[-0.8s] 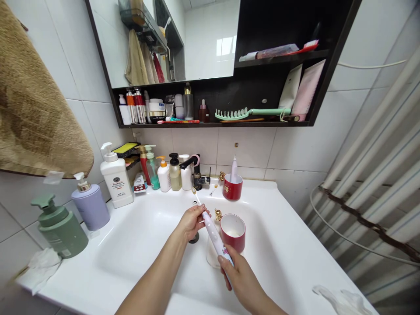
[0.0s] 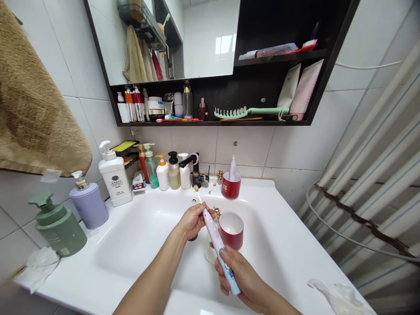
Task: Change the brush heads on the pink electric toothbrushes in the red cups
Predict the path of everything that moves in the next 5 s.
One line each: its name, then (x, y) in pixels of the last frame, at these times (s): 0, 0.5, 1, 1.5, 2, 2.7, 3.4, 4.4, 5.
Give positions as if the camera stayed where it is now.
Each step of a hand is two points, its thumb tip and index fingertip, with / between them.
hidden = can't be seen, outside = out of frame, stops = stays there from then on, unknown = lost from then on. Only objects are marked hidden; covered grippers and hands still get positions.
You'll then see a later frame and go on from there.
pink and blue electric toothbrush: (218, 244) (235, 190) (241, 212) (268, 174) (256, 168) (252, 171) stops
red cup with gold ornament: (231, 231) (231, 235) (242, 235) (264, 195) (254, 189) stops
pink electric toothbrush: (233, 170) (233, 170) (233, 170) (233, 170) (235, 169) (230, 211) (225, 233) (213, 239) (213, 242)
red cup with gold ornament: (231, 186) (231, 186) (231, 186) (231, 186) (234, 186) (230, 238) (228, 229) stops
white brush head with dark bristles: (235, 148) (235, 148) (235, 148) (235, 148) (238, 148) (231, 184) (201, 199) (192, 201) (191, 201)
left hand: (208, 204)/(209, 210) (224, 235)/(225, 227) (239, 240)/(239, 233) (259, 194)/(261, 191) (233, 187)/(236, 185) (227, 244)/(233, 240) (210, 211)/(216, 211) (200, 206)/(203, 213) (199, 207)/(202, 213)
right hand: (221, 247)/(213, 251) (230, 200)/(230, 196) (238, 210)/(236, 213) (262, 177)/(261, 180) (256, 171)/(256, 171) (229, 219)/(226, 216) (225, 243)/(220, 236) (214, 248)/(209, 242) (215, 251)/(210, 250)

